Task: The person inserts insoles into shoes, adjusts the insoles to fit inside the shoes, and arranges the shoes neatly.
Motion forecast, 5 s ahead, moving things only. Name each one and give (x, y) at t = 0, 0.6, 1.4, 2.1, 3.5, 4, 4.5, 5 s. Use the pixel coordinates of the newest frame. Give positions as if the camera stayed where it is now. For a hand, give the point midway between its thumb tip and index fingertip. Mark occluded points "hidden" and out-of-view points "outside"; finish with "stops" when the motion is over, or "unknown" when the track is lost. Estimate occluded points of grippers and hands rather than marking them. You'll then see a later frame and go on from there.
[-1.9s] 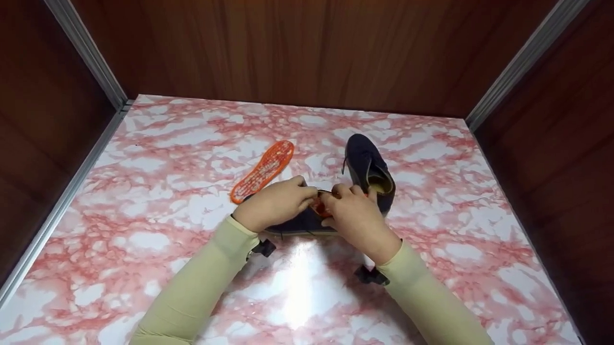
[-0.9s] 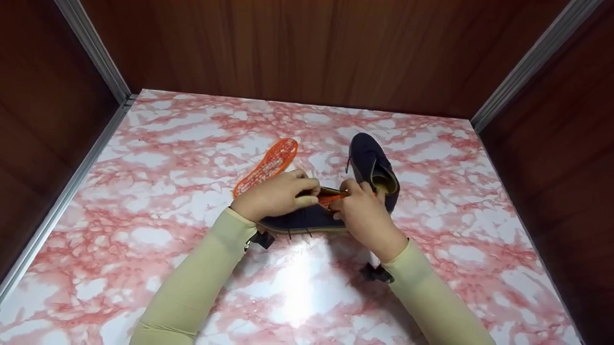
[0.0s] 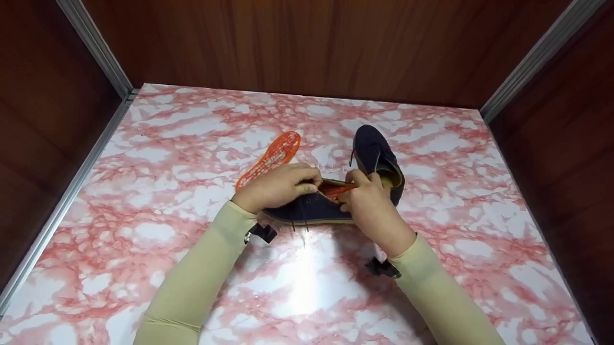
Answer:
right hand: (343, 203) (361, 191) (364, 195) (361, 197) (368, 198) (362, 195) stops

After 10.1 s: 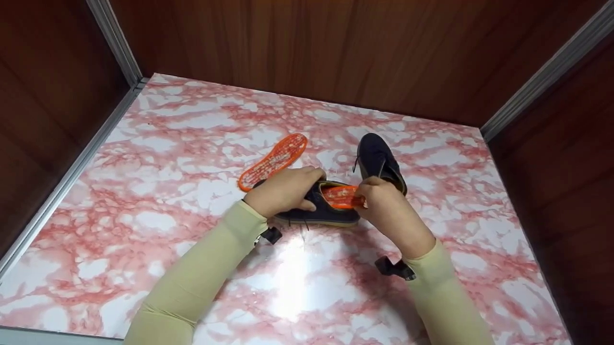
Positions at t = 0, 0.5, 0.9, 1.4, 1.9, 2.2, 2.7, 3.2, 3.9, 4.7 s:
right hand: (362, 202) (361, 202) (353, 202) (353, 201) (349, 201) (350, 202) (357, 199) (352, 199) (347, 203) (333, 210)

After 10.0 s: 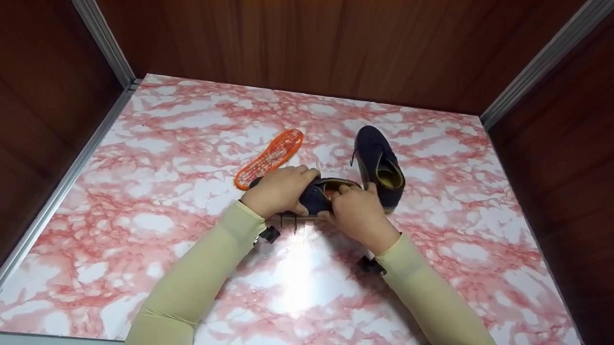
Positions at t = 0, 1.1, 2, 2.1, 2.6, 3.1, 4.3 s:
right hand: (334, 205) (327, 201) (341, 207) (341, 207) (334, 210) (329, 204) (337, 193)

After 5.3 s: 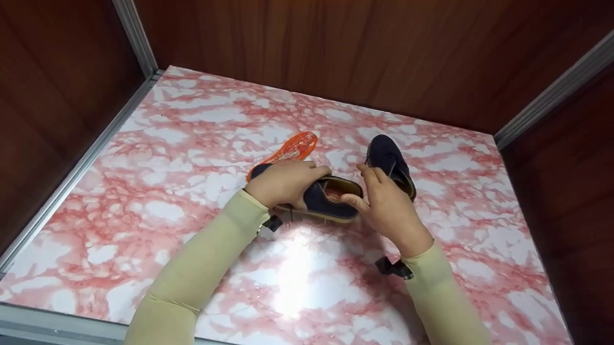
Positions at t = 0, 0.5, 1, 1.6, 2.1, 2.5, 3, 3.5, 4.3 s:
navy shoe with tan sole: (307, 194) (290, 177) (268, 161) (255, 156) (243, 149) stops
orange patterned insole: (334, 195) (317, 177) (288, 156) (273, 154) (261, 147) stops
left hand: (322, 191) (307, 175) (280, 159) (268, 151) (257, 142) (254, 143) (253, 138) (276, 140) (272, 148)

